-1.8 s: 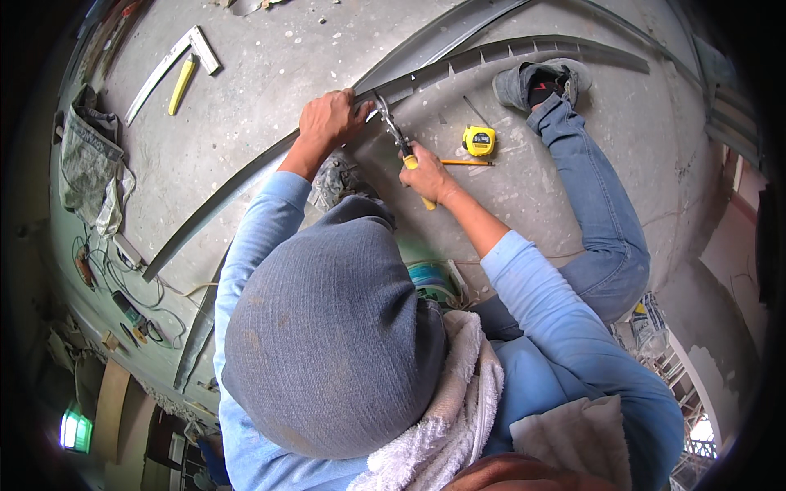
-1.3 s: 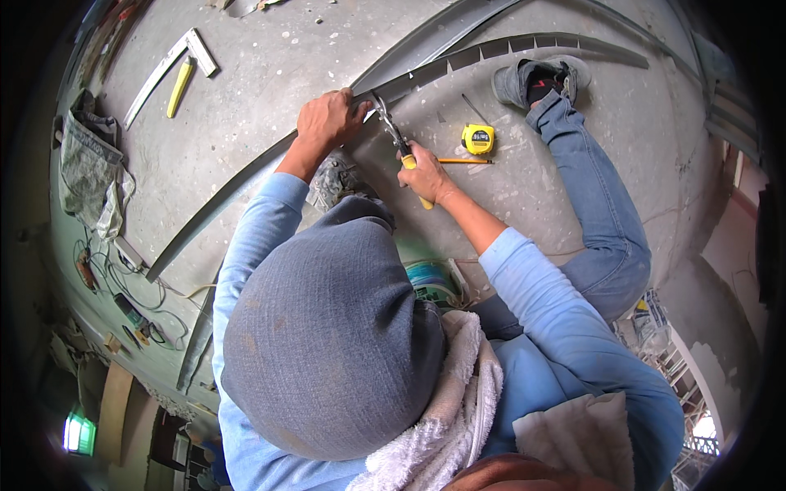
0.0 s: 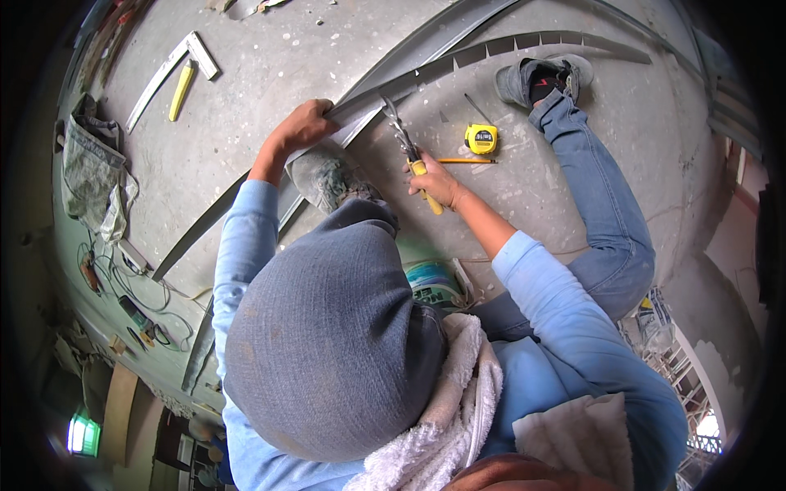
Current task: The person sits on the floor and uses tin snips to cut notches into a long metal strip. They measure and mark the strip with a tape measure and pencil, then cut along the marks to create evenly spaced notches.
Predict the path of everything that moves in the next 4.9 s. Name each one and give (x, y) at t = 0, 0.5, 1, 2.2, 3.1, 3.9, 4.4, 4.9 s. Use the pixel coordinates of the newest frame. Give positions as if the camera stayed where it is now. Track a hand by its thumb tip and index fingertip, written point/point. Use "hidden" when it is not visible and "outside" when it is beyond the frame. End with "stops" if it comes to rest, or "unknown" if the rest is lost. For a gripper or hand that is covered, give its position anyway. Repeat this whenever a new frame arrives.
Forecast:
yellow-handled tin snips: (413, 155) (398, 171) (385, 159) (383, 156) (385, 157) (408, 172) (393, 166) (393, 166)
left hand: (335, 127)/(331, 117) (350, 116)/(346, 107) (351, 113)/(343, 108) (357, 112)/(344, 110) (355, 115)/(344, 104) (358, 119)/(351, 113) stops
right hand: (408, 184)/(406, 161) (396, 201)/(398, 167) (383, 192)/(390, 158) (383, 185)/(389, 152) (383, 180)/(388, 162) (407, 202)/(409, 167) (393, 195)/(398, 159) (392, 195)/(397, 159)

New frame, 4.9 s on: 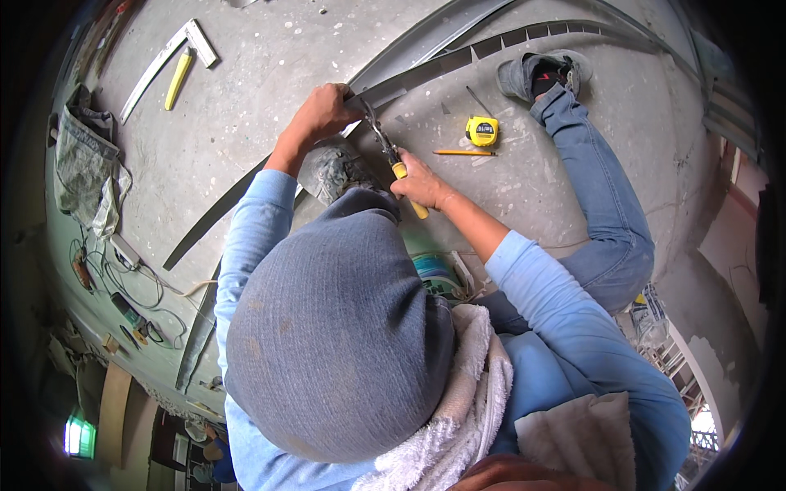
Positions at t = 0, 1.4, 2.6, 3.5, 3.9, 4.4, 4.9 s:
yellow-handled tin snips: (393, 157) (390, 156) (399, 183) (427, 150) (420, 167) (420, 178) (421, 182)
long notched metal strip: (362, 101) (362, 101) (354, 97) (387, 62) (392, 96) (391, 110) (391, 114)
left hand: (358, 111)/(349, 105) (360, 111)/(349, 105) (342, 112)/(334, 103) (377, 55)/(369, 52) (397, 102)/(391, 91) (410, 120)/(385, 112) (416, 121)/(391, 118)
right hand: (392, 186)/(397, 150) (388, 184)/(397, 151) (401, 210)/(398, 191) (416, 182)/(417, 164) (408, 199)/(411, 177) (411, 206)/(418, 185) (413, 208)/(421, 188)

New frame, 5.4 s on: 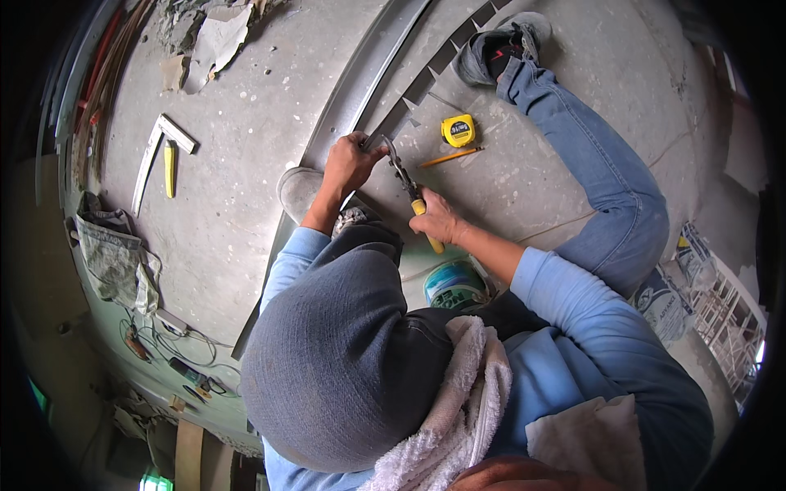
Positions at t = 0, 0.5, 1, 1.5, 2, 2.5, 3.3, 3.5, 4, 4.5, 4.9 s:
left hand: (388, 150)/(368, 150) (387, 150)/(366, 151) (388, 149)/(368, 153) (388, 152)/(367, 154) (388, 149)/(366, 153) (387, 150)/(366, 154) (366, 155)/(355, 152) (371, 154)/(360, 151) (374, 155)/(364, 154) stops

